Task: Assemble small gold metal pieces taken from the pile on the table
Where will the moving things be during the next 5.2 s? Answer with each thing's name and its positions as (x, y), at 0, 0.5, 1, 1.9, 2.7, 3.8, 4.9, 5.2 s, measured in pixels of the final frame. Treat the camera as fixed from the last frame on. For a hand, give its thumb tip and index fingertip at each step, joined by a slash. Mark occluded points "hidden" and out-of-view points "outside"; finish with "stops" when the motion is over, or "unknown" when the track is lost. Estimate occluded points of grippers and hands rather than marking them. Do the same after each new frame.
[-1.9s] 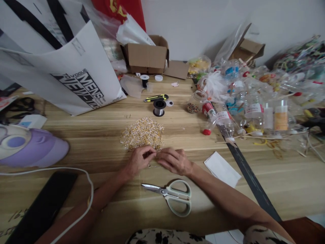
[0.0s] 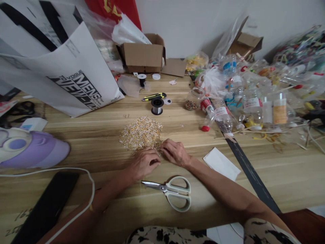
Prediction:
left hand: (160, 162)/(159, 164) (161, 163)/(159, 166) (159, 161)/(158, 164) (154, 153)/(155, 155) stops
right hand: (162, 150)/(161, 149) (162, 150)/(161, 149) (162, 150)/(161, 149) (159, 155)/(157, 154) (159, 155)/(158, 156) (159, 155)/(159, 156) (161, 156)/(161, 159) (162, 157)/(162, 160)

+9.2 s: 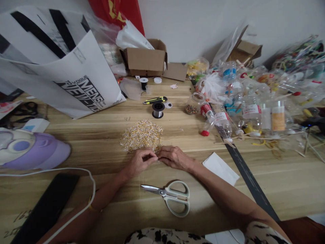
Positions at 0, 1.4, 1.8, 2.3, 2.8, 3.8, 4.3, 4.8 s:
small gold metal assembly: (158, 157) (157, 156) (158, 154) (162, 151) stops
left hand: (157, 158)/(156, 162) (157, 157)/(156, 160) (157, 157)/(156, 158) (158, 164)/(157, 166) (160, 158)/(160, 160) (157, 156)/(156, 158) (164, 177)/(159, 182) (158, 180)/(154, 184)
right hand: (161, 159)/(158, 160) (156, 160)/(158, 158) (159, 156)/(160, 157) (163, 152)/(164, 153) stops

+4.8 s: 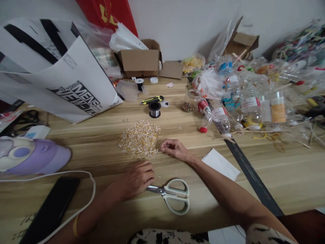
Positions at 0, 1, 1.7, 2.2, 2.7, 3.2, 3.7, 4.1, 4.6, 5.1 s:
left hand: (155, 179)/(152, 183) (152, 149)/(154, 151) (145, 143)/(145, 145) (152, 156)/(152, 155) (150, 151)/(150, 153) (148, 148)/(150, 150) (147, 148)/(150, 150) (144, 146)/(149, 146) stops

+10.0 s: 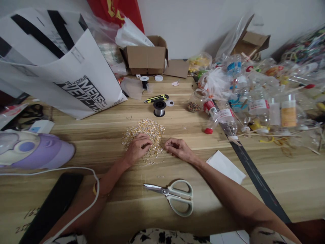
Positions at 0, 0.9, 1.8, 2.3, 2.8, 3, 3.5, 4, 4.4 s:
small gold metal piece: hidden (152, 144) (152, 145) (156, 144) (161, 145) stops
left hand: (151, 144)/(154, 145) (152, 145)/(154, 145) (152, 145)/(154, 144) (155, 145)/(156, 145) (160, 146)/(161, 145) (160, 146)/(161, 145) stops

